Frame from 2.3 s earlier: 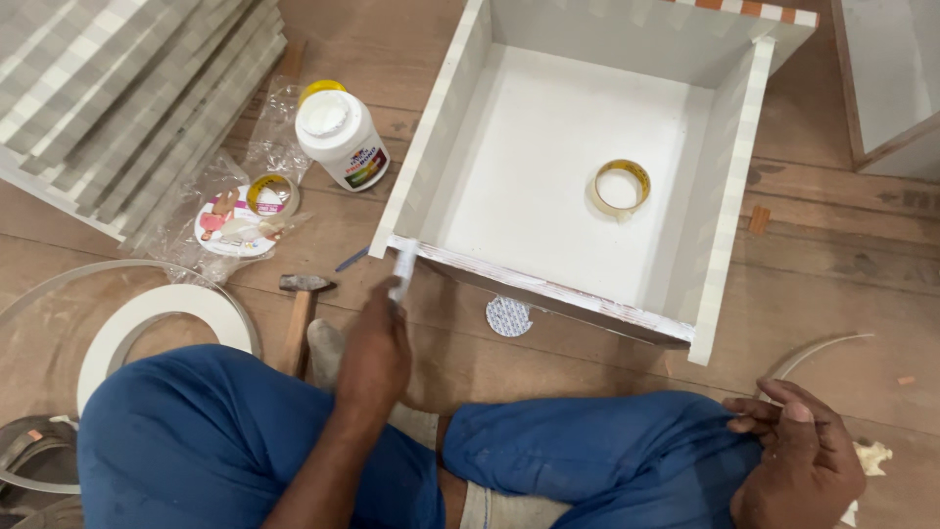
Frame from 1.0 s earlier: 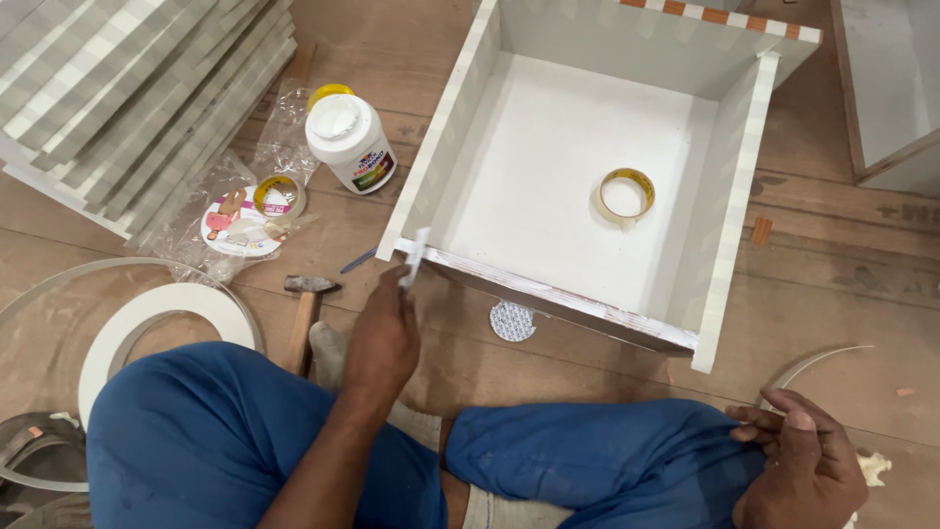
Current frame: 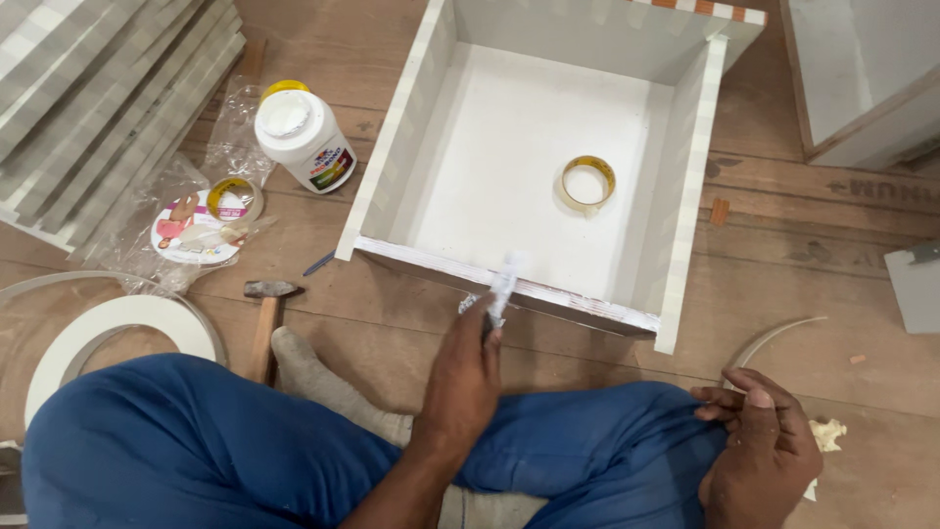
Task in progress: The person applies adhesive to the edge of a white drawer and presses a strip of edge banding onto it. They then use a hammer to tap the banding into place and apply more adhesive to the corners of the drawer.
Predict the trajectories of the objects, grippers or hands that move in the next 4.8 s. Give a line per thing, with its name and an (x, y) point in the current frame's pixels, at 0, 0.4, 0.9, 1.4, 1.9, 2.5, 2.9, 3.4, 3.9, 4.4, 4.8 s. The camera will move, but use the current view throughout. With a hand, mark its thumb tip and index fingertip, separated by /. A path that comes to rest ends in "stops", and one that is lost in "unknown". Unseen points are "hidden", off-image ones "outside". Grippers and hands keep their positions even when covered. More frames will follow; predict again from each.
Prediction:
glue-coated metal spreader blade: (501, 294) (474, 299) (476, 271) (586, 332) (416, 233) (275, 121) (289, 131) (275, 134) stops
left hand: (493, 332)/(488, 297) (475, 332)/(469, 301) (460, 302)/(460, 276) (559, 368)/(558, 342) (384, 269)/(366, 226) (279, 142)/(238, 100) (313, 133)/(277, 88) outside/(613, 419) (547, 458)/(514, 355) (513, 501)/(521, 408) (524, 449)/(500, 378)
right hand: (760, 386)/(736, 375) (755, 386)/(733, 373) (756, 387)/(732, 373) (753, 383)/(729, 368) (753, 381)/(730, 369) (773, 376)/(751, 364) (833, 473)/(845, 469) (746, 386)/(649, 310) (570, 408)/(560, 303) (592, 342)/(536, 303) (542, 359)/(504, 335)

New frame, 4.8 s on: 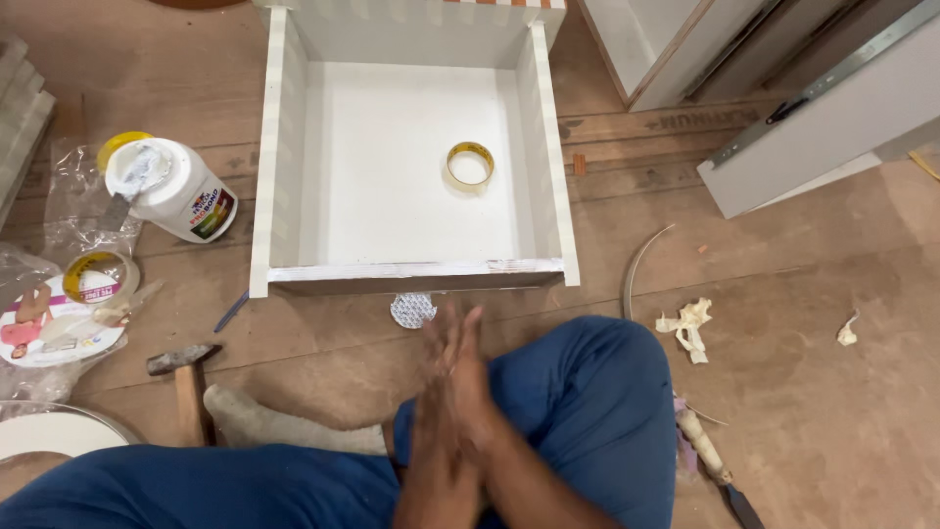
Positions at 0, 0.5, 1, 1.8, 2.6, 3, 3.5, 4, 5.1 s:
cut strip of white edge banding: (629, 279) (629, 279) (629, 279) (629, 279) (573, 270) (364, 304) (373, 289) (372, 286) (383, 280)
left hand: (477, 416)/(436, 363) (454, 455)/(460, 441) (329, 398)/(323, 348) (346, 386)/(336, 350) (303, 332)/(310, 312) (210, 301)/(213, 294) (244, 283)/(240, 270) (231, 285)/(225, 265) (242, 289)/(231, 266)
right hand: (468, 332)/(427, 326) (506, 334)/(502, 319) (642, 308)/(669, 293) (688, 290)/(695, 291) (611, 287)/(598, 275) (339, 327)/(348, 298) (334, 303)/(335, 277) (332, 298)/(329, 270) (343, 296)/(334, 268)

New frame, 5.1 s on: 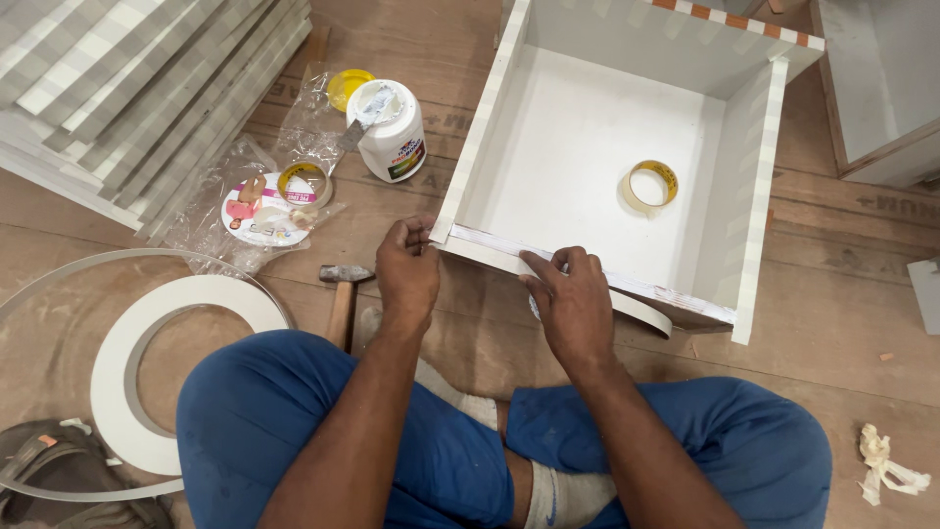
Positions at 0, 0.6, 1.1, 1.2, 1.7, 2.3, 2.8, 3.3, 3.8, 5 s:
cut strip of white edge banding: (555, 278) (554, 274) (553, 270) (552, 270) (553, 267) (577, 289) (557, 279) (547, 281) (553, 278) (572, 273)
left hand: (434, 243)/(433, 220) (430, 234)/(425, 213) (426, 236)/(432, 216) (426, 235)/(432, 217) (438, 237)/(442, 217) (633, 337)/(647, 304) (631, 322)/(634, 301) (639, 313)/(640, 318) (659, 322)/(650, 332) (643, 304)/(642, 283)
right hand: (523, 280)/(523, 253) (521, 274)/(524, 249) (521, 273)/(524, 248) (521, 272)/(525, 247) (524, 271)/(529, 244) (730, 362)/(744, 353) (696, 364)/(692, 354) (694, 345)/(679, 345) (732, 341)/(726, 347) (761, 319)/(759, 307)

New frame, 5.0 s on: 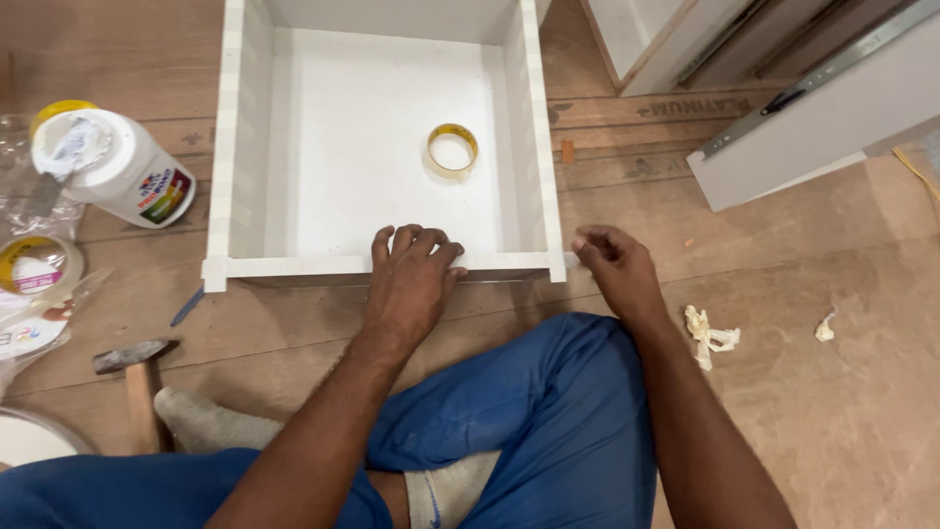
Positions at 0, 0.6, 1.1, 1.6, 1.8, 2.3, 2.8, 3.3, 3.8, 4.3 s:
masking tape roll with yellow core: (451, 151) (451, 151) (451, 151) (451, 151) (451, 151) (451, 151) (451, 151) (451, 151) (427, 129) (179, 324)
left hand: (462, 273)/(457, 252) (271, 315)/(171, 252) (161, 299)/(139, 267) (154, 325)/(138, 295) (161, 327)/(142, 298) (203, 307)/(183, 254) (244, 266)/(267, 226) (385, 198)/(375, 191) (424, 157)/(422, 144) (200, 342)/(192, 316)
right hand: (571, 250)/(571, 238) (491, 326)/(544, 252) (266, 309)/(270, 259) (228, 289)/(241, 266) (231, 288)/(243, 262) (271, 313)/(256, 242) (524, 272)/(515, 237) (547, 269)/(557, 239) (523, 272)/(528, 246) (442, 283)/(463, 250)

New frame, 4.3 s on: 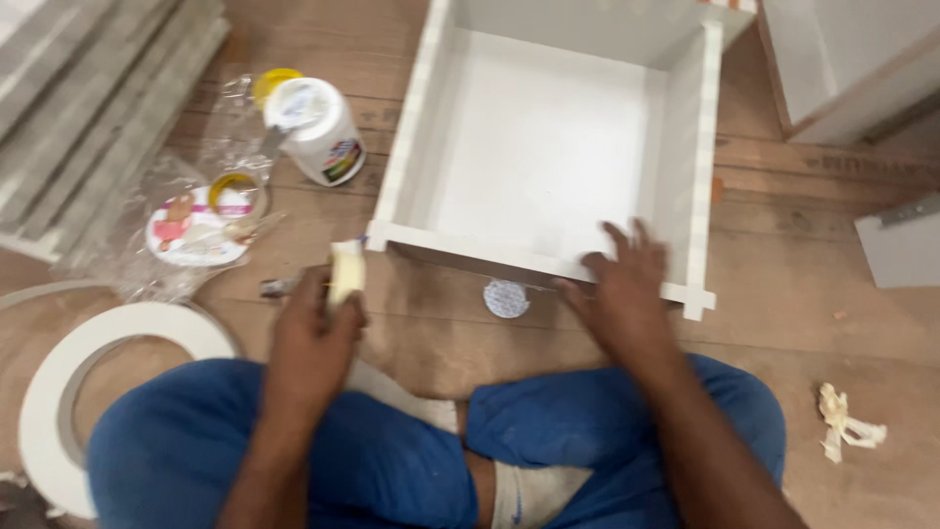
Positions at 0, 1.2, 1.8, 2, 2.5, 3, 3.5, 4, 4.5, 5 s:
masking tape roll with yellow core: (345, 276) (363, 280) (388, 302) (394, 299) (394, 296) (412, 305) (393, 282) (401, 289) (412, 280) (431, 300)
left hand: (354, 296)/(349, 272) (369, 260)/(382, 279) (386, 251)/(395, 280) (390, 253)/(398, 277) (386, 255)/(398, 278) (410, 288)/(417, 307) (403, 292)/(410, 286) (407, 264)/(417, 286) (418, 267)/(429, 284) (428, 257)/(434, 286)
right hand: (558, 289)/(584, 262) (382, 207)/(394, 210) (385, 238)/(392, 243) (388, 222)/(398, 232) (371, 251)/(388, 237) (376, 254)/(385, 225) (400, 251)/(415, 224) (416, 213)/(425, 220) (419, 213)/(437, 212) (419, 230)/(426, 227)

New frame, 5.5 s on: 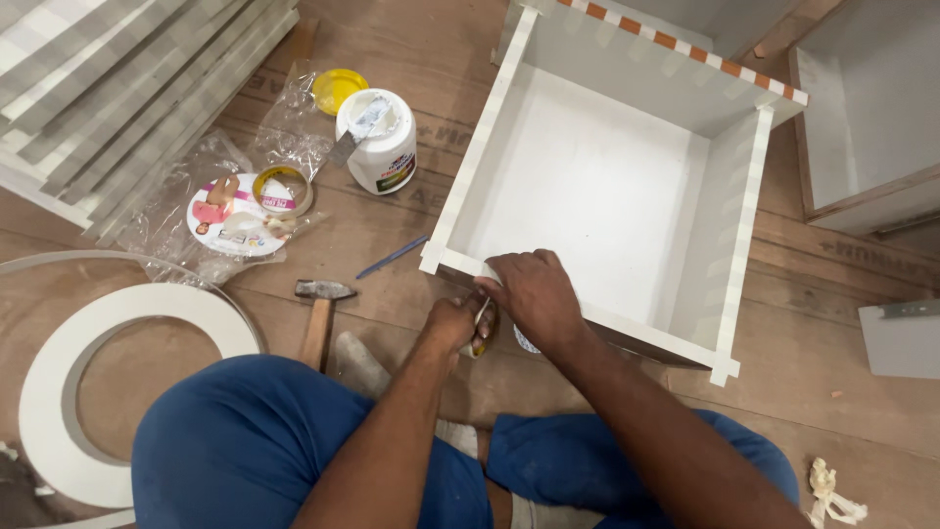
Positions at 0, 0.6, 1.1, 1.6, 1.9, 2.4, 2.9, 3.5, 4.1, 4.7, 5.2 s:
masking tape roll with yellow core: (480, 331) (489, 332) (509, 324) (505, 332) (509, 331) (508, 346) (524, 370) (587, 362) (541, 347) (540, 360) (551, 384)
left hand: (483, 291)/(490, 313) (478, 302)/(489, 319) (524, 341)/(535, 328) (513, 317)/(521, 337) (516, 302)/(521, 334) (516, 307)/(519, 339) (527, 342)/(535, 359) (608, 400)/(596, 395) (549, 321)/(553, 353) (548, 319)/(550, 347) (550, 349)/(560, 372)
right hand: (477, 281)/(491, 267) (478, 292)/(505, 282) (515, 324)/(517, 302) (526, 257)/(540, 260) (517, 282)/(528, 291) (520, 306)/(534, 290) (519, 302)/(541, 289) (589, 317)/(595, 329) (551, 289)/(558, 299) (555, 321)/(563, 298) (552, 320)/(574, 305)

